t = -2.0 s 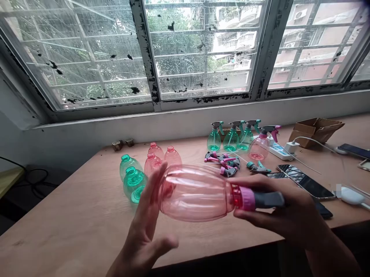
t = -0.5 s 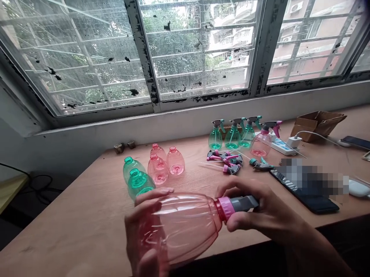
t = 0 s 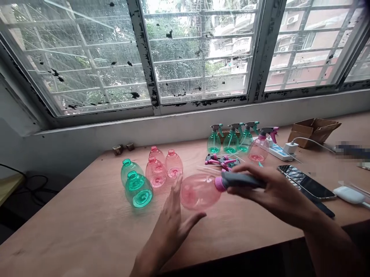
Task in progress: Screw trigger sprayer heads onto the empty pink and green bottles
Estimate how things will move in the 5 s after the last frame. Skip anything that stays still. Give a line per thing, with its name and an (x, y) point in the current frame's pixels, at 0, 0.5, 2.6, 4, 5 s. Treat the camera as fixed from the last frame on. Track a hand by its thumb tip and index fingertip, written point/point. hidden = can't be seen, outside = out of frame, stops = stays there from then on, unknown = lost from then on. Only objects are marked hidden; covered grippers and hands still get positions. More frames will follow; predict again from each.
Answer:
pink spray bottle with fitted trigger head: (207, 190) (194, 135) (200, 146) stops
empty pink plastic bottle: (156, 172) (156, 172) (156, 172) (178, 198) (142, 197)
pink and grey trigger sprayer head: (231, 170) (231, 170) (231, 170) (248, 178) (275, 210)
left hand: (203, 214)/(185, 177) (204, 236)/(197, 204) (163, 183)/(159, 165) (184, 216)/(167, 179) (149, 221)/(120, 174)
right hand: (226, 188)/(226, 179) (195, 123)/(197, 120) unknown

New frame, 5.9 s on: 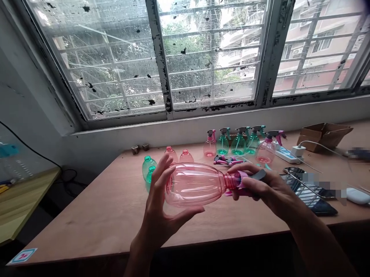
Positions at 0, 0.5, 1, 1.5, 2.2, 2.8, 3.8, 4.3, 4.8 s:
empty pink plastic bottle: (197, 185) (202, 184) (201, 185) (200, 186) (201, 185) (206, 179) (203, 190) (204, 195) (206, 197)
pink and grey trigger sprayer head: (250, 181) (263, 186) (258, 185) (254, 189) (254, 187) (261, 181) (259, 186) (264, 188) (268, 188)
left hand: (199, 206)/(178, 168) (200, 207)/(176, 163) (201, 206)/(186, 169) (196, 203)/(186, 170) (193, 203)/(175, 162) (197, 200)/(175, 163) (195, 212)/(175, 166) (185, 216)/(170, 172) (185, 223)/(171, 175)
right hand: (236, 179)/(227, 177) (235, 196)/(237, 183) (233, 196)/(236, 182) (232, 199)/(234, 187) (231, 199)/(232, 184) (237, 190)/(238, 179) (235, 197)/(237, 187) (241, 200)/(240, 189) (242, 201)/(242, 186)

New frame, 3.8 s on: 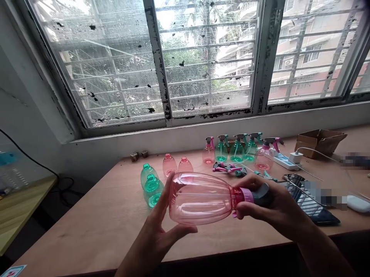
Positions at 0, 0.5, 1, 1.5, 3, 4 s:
empty pink plastic bottle: (202, 199) (203, 205) (205, 206) (207, 206) (208, 199) (201, 191)
pink and grey trigger sprayer head: (257, 195) (262, 198) (265, 197) (268, 196) (270, 195) (262, 194)
left hand: (193, 222)/(173, 174) (184, 227)/(169, 181) (183, 234)/(170, 184) (182, 239)/(171, 186) (176, 231)/(170, 190) (180, 217)/(170, 179)
right hand: (233, 207)/(235, 196) (239, 210)/(238, 198) (240, 211)/(240, 195) (242, 207)/(243, 193) (245, 204)/(243, 192) (235, 206)/(237, 190)

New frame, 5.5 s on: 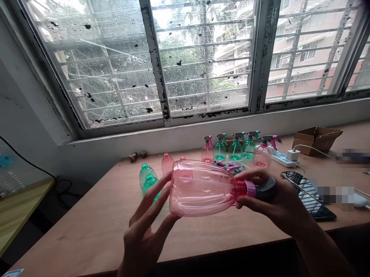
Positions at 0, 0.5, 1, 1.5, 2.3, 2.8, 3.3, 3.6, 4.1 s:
empty pink plastic bottle: (203, 189) (205, 191) (203, 204) (206, 203) stops
pink and grey trigger sprayer head: (261, 189) (262, 190) (262, 193) (267, 192) stops
left hand: (178, 211)/(170, 189) (175, 215)/(170, 195) (174, 232)/(170, 182) (183, 237)/(174, 183) (185, 249)/(171, 184) (184, 233)/(170, 184) (184, 227)/(171, 184) (182, 233)/(162, 182) (183, 238)/(167, 188)
right hand: (234, 200)/(236, 183) (235, 201)/(236, 186) (235, 206)/(236, 192) (239, 204)/(240, 188) (241, 205)/(240, 188) (241, 207)/(241, 190) (240, 205)/(241, 188) (240, 206)/(240, 189) (238, 206)/(240, 191)

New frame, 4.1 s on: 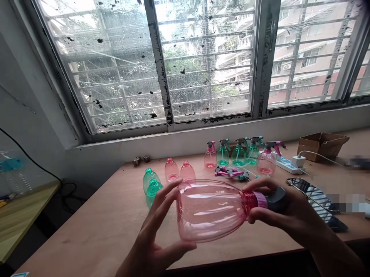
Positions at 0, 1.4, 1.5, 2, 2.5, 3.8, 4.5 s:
left hand: (189, 243)/(174, 192) (191, 235)/(170, 186) (190, 244)/(170, 185) (193, 255)/(168, 185) (193, 254)/(175, 184) (192, 242)/(169, 185) (195, 235)/(177, 185)

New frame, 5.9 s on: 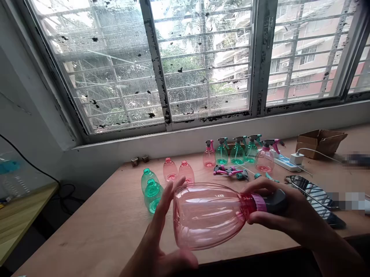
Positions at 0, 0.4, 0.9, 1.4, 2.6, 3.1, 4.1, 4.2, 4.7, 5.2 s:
left hand: (197, 262)/(172, 186) (194, 253)/(171, 187) (197, 256)/(170, 186) (195, 246)/(172, 187) (193, 244)/(165, 188) (194, 247)/(167, 187) (192, 245)/(168, 188) (195, 251)/(169, 186) (196, 249)/(172, 185) (196, 252)/(173, 186)

